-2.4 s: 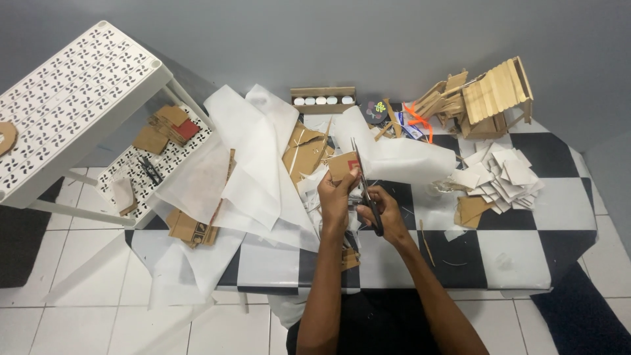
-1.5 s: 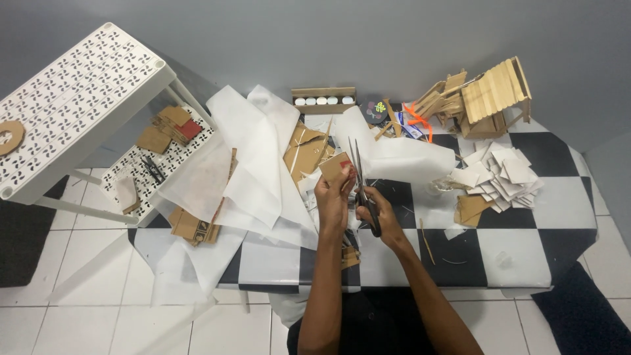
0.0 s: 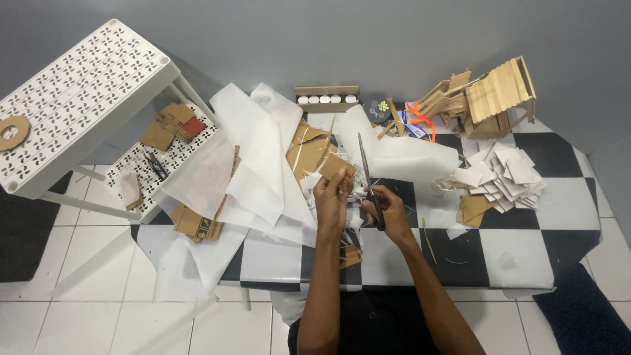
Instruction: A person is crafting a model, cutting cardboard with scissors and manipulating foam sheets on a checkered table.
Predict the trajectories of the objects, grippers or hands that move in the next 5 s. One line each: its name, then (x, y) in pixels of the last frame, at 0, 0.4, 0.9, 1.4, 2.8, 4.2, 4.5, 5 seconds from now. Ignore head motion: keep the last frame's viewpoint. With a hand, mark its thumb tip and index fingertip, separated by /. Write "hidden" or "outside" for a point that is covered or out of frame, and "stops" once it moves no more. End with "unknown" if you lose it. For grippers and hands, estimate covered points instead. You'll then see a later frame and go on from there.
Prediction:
left hand: (344, 171)/(342, 170) (344, 167)/(338, 162) (348, 169)/(340, 161) (349, 168)/(339, 159) (348, 165)/(342, 160) (360, 174)/(352, 168) stops
right hand: (361, 203)/(363, 191) (358, 211)/(353, 192) (354, 213)/(350, 193) (354, 211)/(353, 193) (354, 215)/(356, 195) (356, 206)/(357, 196) stops

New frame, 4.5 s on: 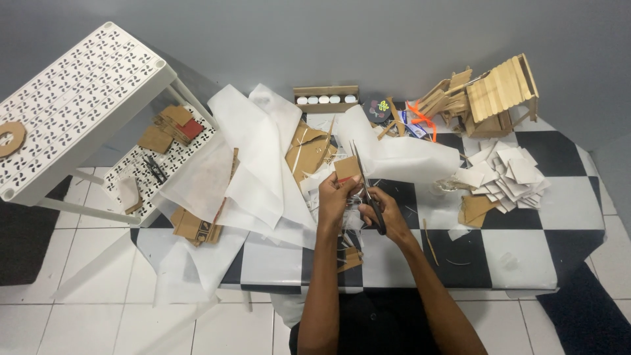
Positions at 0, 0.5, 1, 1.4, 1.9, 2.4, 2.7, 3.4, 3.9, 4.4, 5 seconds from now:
small cardboard piece with red print and white back: (347, 169) (349, 169) (339, 167) (333, 167) (337, 166) (338, 166) (338, 167) (339, 167) (339, 167) (339, 166) (344, 169)
left hand: (361, 176)/(355, 169) (364, 175)/(356, 168) (344, 169)/(343, 167) (346, 170)/(337, 163) (349, 171)/(340, 163) (352, 169)/(343, 162) (352, 170)/(343, 163) (353, 171)/(343, 163) (353, 171)/(343, 162) (355, 170)/(346, 163) (358, 175)/(348, 165)

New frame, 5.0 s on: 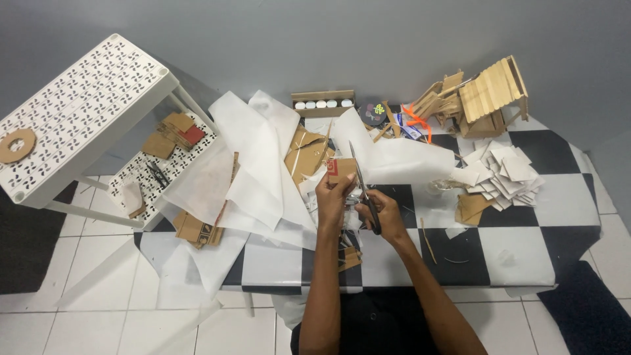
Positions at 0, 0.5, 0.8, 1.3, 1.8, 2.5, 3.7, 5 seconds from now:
black-handled scissors: (364, 191) (362, 197) (362, 197) (362, 198) (362, 197) (364, 202) (370, 189) (387, 193)
small cardboard piece with red print and white back: (341, 170) (334, 163) (335, 164) (337, 164) (338, 163) (340, 166) (343, 170) (342, 187)
left hand: (355, 175)/(345, 165) (345, 170)/(339, 164) (347, 170)/(341, 164) (351, 169)/(344, 166) (353, 168)/(345, 165) (355, 172)/(348, 167) (351, 177)/(349, 178) (346, 194)/(331, 177)
right hand: (353, 207)/(357, 198) (353, 216)/(353, 203) (353, 219)/(353, 202) (354, 218)/(354, 203) (353, 217)/(355, 204) (354, 222)/(357, 209) (356, 211)/(364, 198) (414, 170)/(411, 179)

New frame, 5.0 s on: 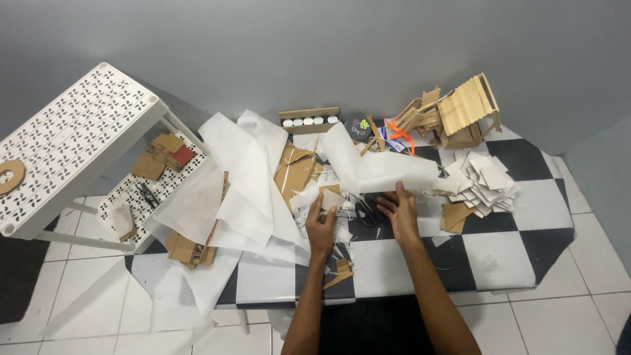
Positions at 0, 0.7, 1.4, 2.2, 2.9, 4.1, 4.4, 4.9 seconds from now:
small cardboard piece with red print and white back: (332, 200) (330, 200) (337, 196) (331, 194) (336, 193) (354, 182) stops
curled white foam sheet: (380, 170) (400, 132) (351, 156) (359, 172) (358, 171) (339, 147) (340, 149) (344, 154)
left hand: (336, 207)/(321, 191) (333, 206)/(329, 196) (342, 207)/(328, 188) (347, 203)/(338, 191) (359, 194)/(347, 190) (353, 180)/(344, 173) (356, 183)/(346, 178) (357, 185)/(349, 176)
right hand: (400, 182)/(398, 190) (397, 130)/(392, 116) (378, 163)/(384, 164) (375, 165)/(384, 171) (376, 159)/(385, 171) (368, 180)/(376, 172) (367, 183)/(374, 180) (368, 183)/(375, 179)

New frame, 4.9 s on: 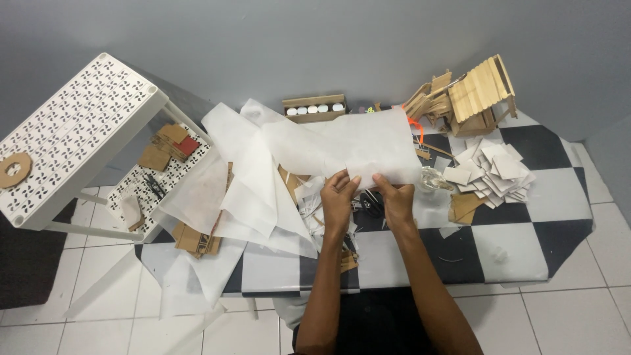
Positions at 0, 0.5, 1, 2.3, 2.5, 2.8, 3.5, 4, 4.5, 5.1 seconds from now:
small cardboard piece with red print and white back: (360, 175) (359, 172) (359, 173) (359, 173) (359, 173) (359, 174) (359, 175) (360, 174) (355, 171) (347, 164)
left hand: (360, 177)/(352, 168) (355, 175)/(348, 168) (353, 175)/(338, 175) (358, 182)/(348, 169) (361, 183)/(355, 169) (359, 183)/(352, 168) (352, 177)/(352, 168) (358, 181)/(355, 168) (361, 178)/(349, 163) (361, 172)/(348, 160)
right hand: (371, 175)/(379, 170) (370, 172)/(380, 166) (370, 175)/(380, 168) (371, 174)/(379, 169) (371, 174)/(377, 167) (371, 176)/(377, 165) (374, 176)/(378, 172) (374, 175)/(377, 172) (370, 171)/(375, 167) (372, 204)/(372, 196)

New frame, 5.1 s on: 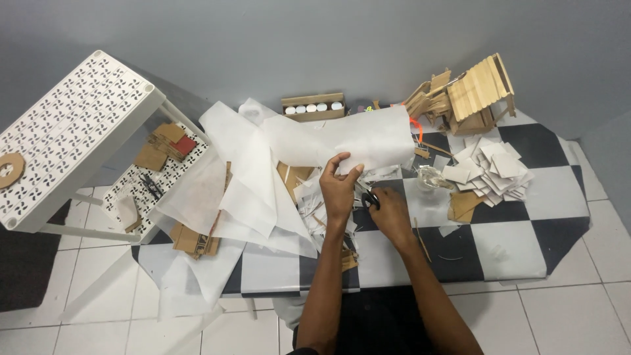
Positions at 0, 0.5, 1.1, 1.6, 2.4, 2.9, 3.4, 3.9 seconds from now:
black-handled scissors: (367, 195) (380, 195) (375, 196) (375, 194) (374, 190) (373, 189) (397, 213) (391, 196)
small cardboard piece with red print and white back: (348, 163) (340, 149) (345, 159) (346, 160) (348, 163) (349, 163) (335, 171) (332, 177)
curled white foam sheet: (340, 138) (336, 133) (340, 141) (340, 140) (340, 144) (341, 145) (336, 154) (338, 159)
left hand: (361, 171)/(348, 158) (351, 154)/(336, 140) (357, 167)/(342, 154) (356, 171)/(343, 159) (360, 175)/(346, 162) (360, 175)/(346, 161) (339, 180)/(331, 158) (335, 189)/(331, 165)
right hand: (372, 203)/(372, 194) (382, 220)/(379, 192) (367, 213)/(368, 192) (368, 212)/(370, 194) (365, 206)/(368, 191) (363, 207)/(367, 193) (403, 231)/(395, 218) (395, 215)/(388, 201)

